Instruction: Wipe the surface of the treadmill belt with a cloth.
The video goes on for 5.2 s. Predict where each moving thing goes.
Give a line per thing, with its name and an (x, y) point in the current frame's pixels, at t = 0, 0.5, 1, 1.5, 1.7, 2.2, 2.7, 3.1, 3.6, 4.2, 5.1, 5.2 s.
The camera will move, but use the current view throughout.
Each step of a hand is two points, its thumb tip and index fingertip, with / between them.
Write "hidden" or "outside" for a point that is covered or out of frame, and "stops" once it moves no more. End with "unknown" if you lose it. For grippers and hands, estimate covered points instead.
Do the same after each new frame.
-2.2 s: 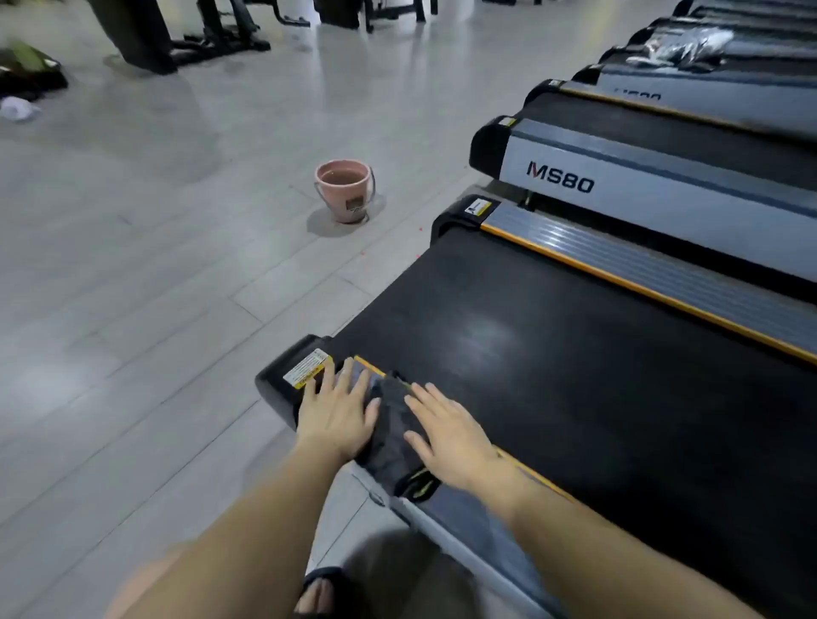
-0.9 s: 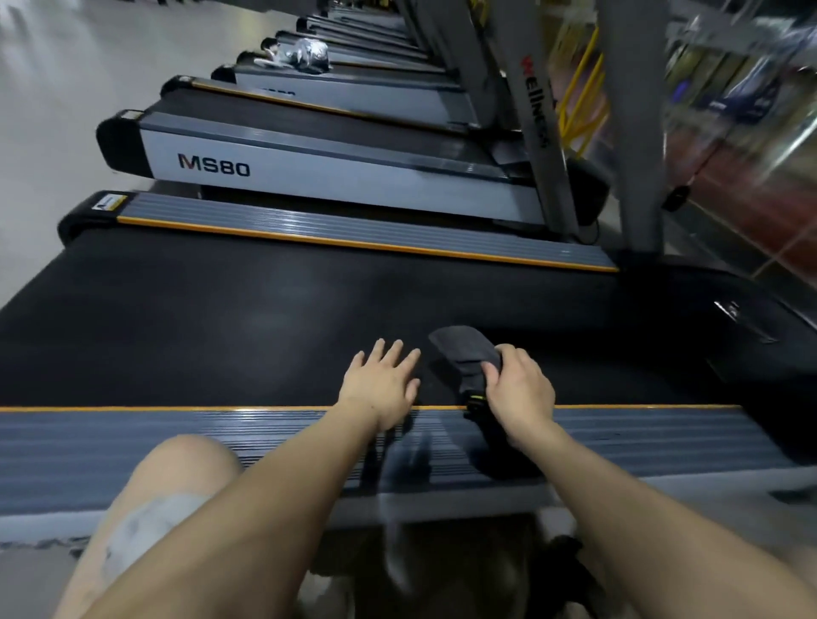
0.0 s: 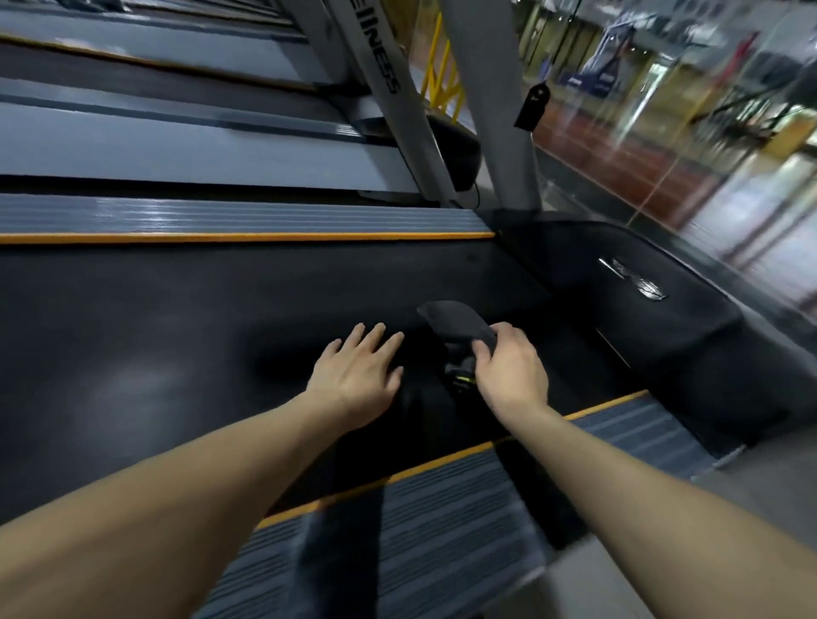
dark gray cloth with green trim: (461, 337) (472, 264) (455, 272) (469, 250) (448, 250) (441, 247) (434, 246) (470, 242) (481, 241) (458, 246) (503, 250) (472, 254)
left hand: (401, 363)/(400, 326) (415, 291)/(413, 272) (416, 275)/(414, 265) (411, 270)/(407, 270) (410, 272)/(407, 269) (408, 272)/(407, 269) (409, 273)/(406, 271) (411, 274)/(408, 271) (412, 275)/(409, 270) (412, 276)/(409, 271) stops
right hand: (479, 338)/(491, 332) (485, 266)/(496, 261) (451, 279)/(450, 266) (470, 252)/(470, 247) (449, 259)/(445, 252) (442, 257)/(438, 249) (433, 261)/(429, 253) (465, 250)/(465, 246) (479, 249)/(478, 244) (457, 257)/(455, 251) (503, 258)/(501, 253) (474, 268)/(471, 261)

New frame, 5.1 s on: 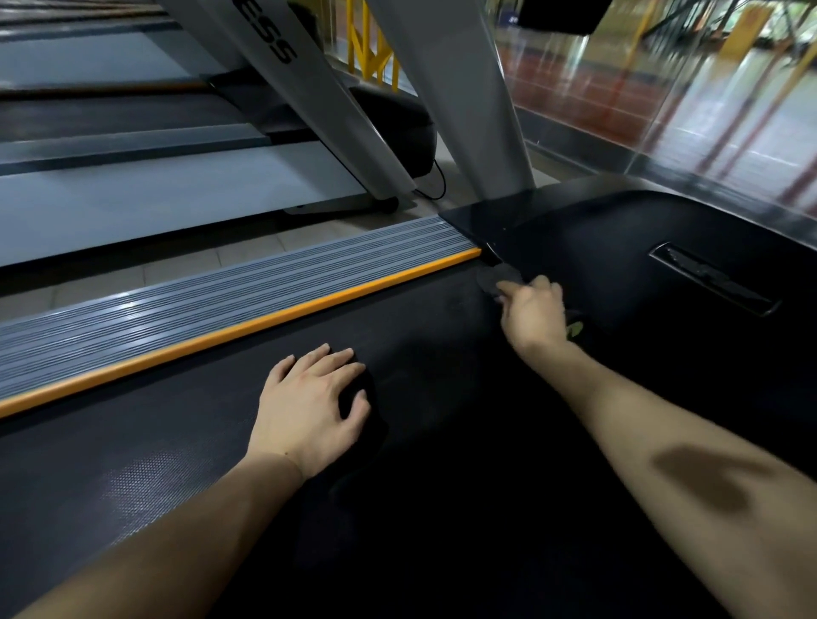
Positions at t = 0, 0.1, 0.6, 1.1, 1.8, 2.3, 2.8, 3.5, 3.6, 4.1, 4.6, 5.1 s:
dark gray cloth with green trim: (503, 282) (454, 308) (443, 320) (456, 321) (454, 331) (464, 330) (490, 329) (531, 315) (472, 351) (473, 368) (468, 387) (478, 385)
left hand: (361, 391)/(362, 369) (362, 393)/(363, 369) (363, 393)/(366, 373) (362, 392)/(364, 373) (361, 391)/(363, 372) (361, 391)/(363, 373) (361, 391)/(367, 375) (410, 425)/(406, 407) (410, 434)/(408, 419) (423, 441)/(420, 424) (424, 442)/(422, 423) (429, 444)/(425, 424)
right hand: (506, 298)/(499, 286) (462, 333)/(455, 319) (453, 345)/(446, 332) (465, 344)/(459, 328) (469, 349)/(463, 341) (489, 350)/(476, 335) (512, 345)/(501, 330) (535, 339)/(534, 326) (487, 381)/(479, 365) (489, 395)/(478, 377) (489, 416)/(480, 396) (499, 420)/(489, 388)

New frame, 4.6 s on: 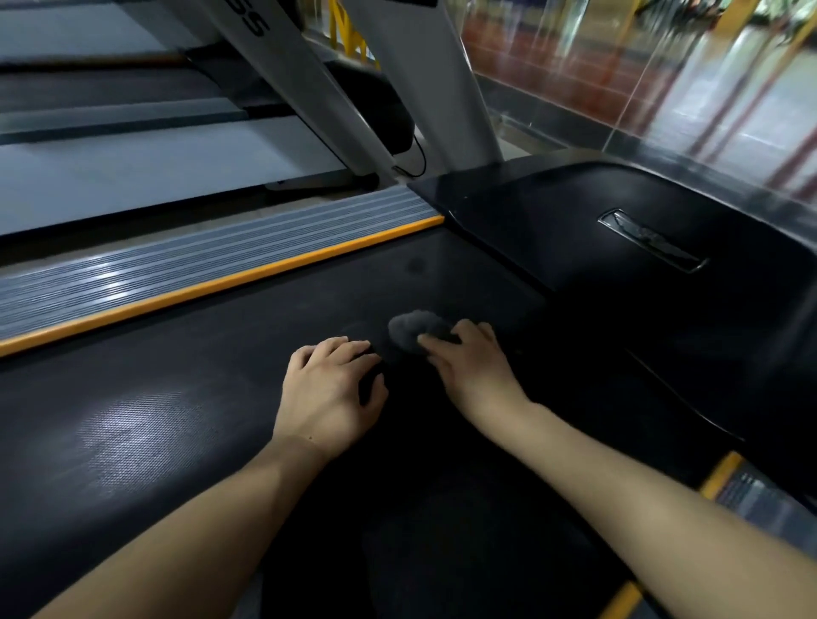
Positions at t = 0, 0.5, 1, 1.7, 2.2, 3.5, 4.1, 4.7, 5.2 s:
dark gray cloth with green trim: (419, 332) (427, 330) (463, 317) (482, 315) (501, 317) (508, 340) (485, 401) (513, 394) (515, 405)
left hand: (377, 376)/(377, 364) (380, 377)/(380, 364) (381, 379)/(382, 368) (380, 381)/(381, 367) (381, 381)/(381, 368) (429, 426)/(421, 394) (432, 438)/(423, 413) stops
right hand: (436, 357)/(429, 340) (446, 360)/(437, 332) (476, 345)/(475, 336) (505, 338)/(499, 329) (525, 342)/(520, 329) (523, 374)/(522, 362) (500, 438)/(499, 421) (531, 425)/(528, 411) (533, 437)/(531, 420)

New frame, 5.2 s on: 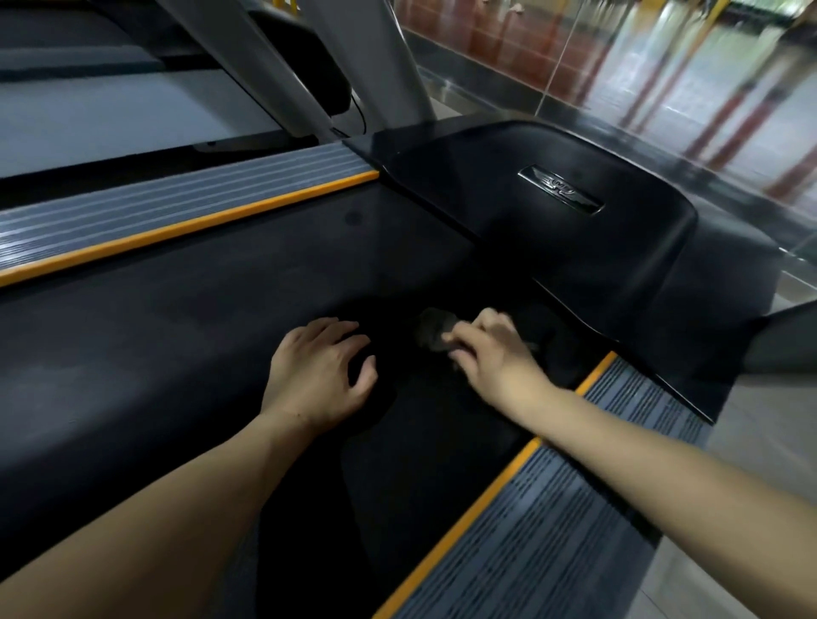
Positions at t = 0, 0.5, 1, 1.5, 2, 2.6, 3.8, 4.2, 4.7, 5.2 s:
dark gray cloth with green trim: (440, 329) (423, 346) (463, 345) (454, 358) (537, 305) (494, 329) (294, 284) (263, 232) (113, 277) (84, 282)
left hand: (370, 356)/(361, 343) (370, 358)/(360, 344) (381, 360)/(363, 340) (387, 384)/(371, 362) (384, 411)/(370, 381) (376, 427)/(364, 386) (216, 374)/(215, 345) (150, 315)/(156, 302) (16, 368)/(44, 331) (17, 366)/(40, 334)
right hand: (456, 354)/(455, 340) (442, 376)/(439, 362) (477, 374)/(477, 359) (471, 381)/(473, 370) (548, 322)/(553, 318) (515, 355)/(513, 341) (308, 295)/(309, 293) (274, 231)/(277, 234) (121, 297)/(118, 289) (99, 299)/(93, 293)

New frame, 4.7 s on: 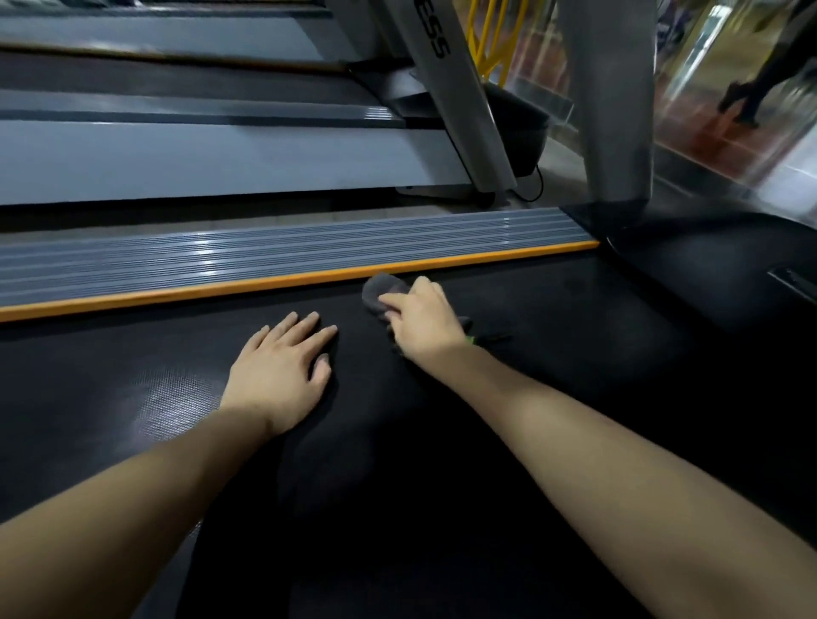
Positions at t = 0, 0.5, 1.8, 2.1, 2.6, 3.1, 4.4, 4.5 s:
dark gray cloth with green trim: (387, 296) (368, 295) (480, 276) (356, 291) (355, 300) (362, 295) (488, 306) (459, 310)
left hand: (324, 356)/(332, 328) (324, 355)/(329, 330) (313, 349)/(312, 326) (314, 352)/(312, 328) (322, 355)/(314, 328) (320, 356)/(311, 328) stops
right hand: (390, 314)/(384, 306) (376, 313)/(368, 305) (484, 286)/(481, 275) (352, 311)/(353, 308) (362, 324)/(359, 315) (365, 315)/(361, 308) (491, 330)/(491, 315) (452, 335)/(451, 324)

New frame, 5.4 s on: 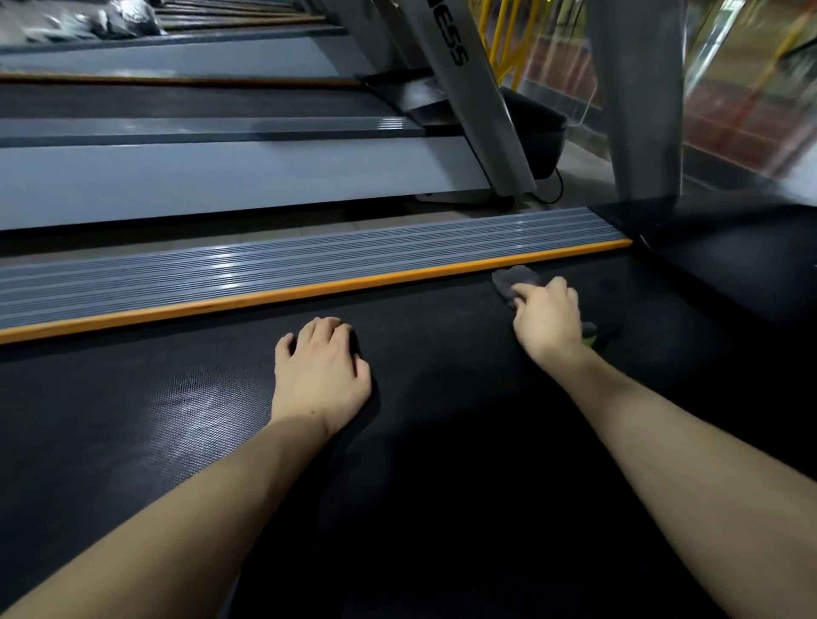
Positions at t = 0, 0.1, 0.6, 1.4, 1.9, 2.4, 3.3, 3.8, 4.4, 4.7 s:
dark gray cloth with green trim: (516, 285) (485, 291) (485, 317) (453, 348) (439, 356) (424, 375) (527, 351) (508, 370) (556, 368) (412, 419)
left hand: (353, 359)/(348, 343) (352, 359)/(348, 344) (353, 409)/(353, 388) (349, 450)/(345, 403) (349, 451)/(340, 407) (349, 454)/(338, 412) (349, 451)/(340, 410) stops
right hand: (525, 297)/(520, 285) (478, 307)/(474, 297) (480, 344)/(478, 340) (473, 373)/(467, 359) (457, 382)/(453, 368) (445, 403)/(440, 385) (537, 376)/(535, 357) (518, 392)/(505, 366) (565, 387)/(551, 366) (429, 464)/(410, 432)

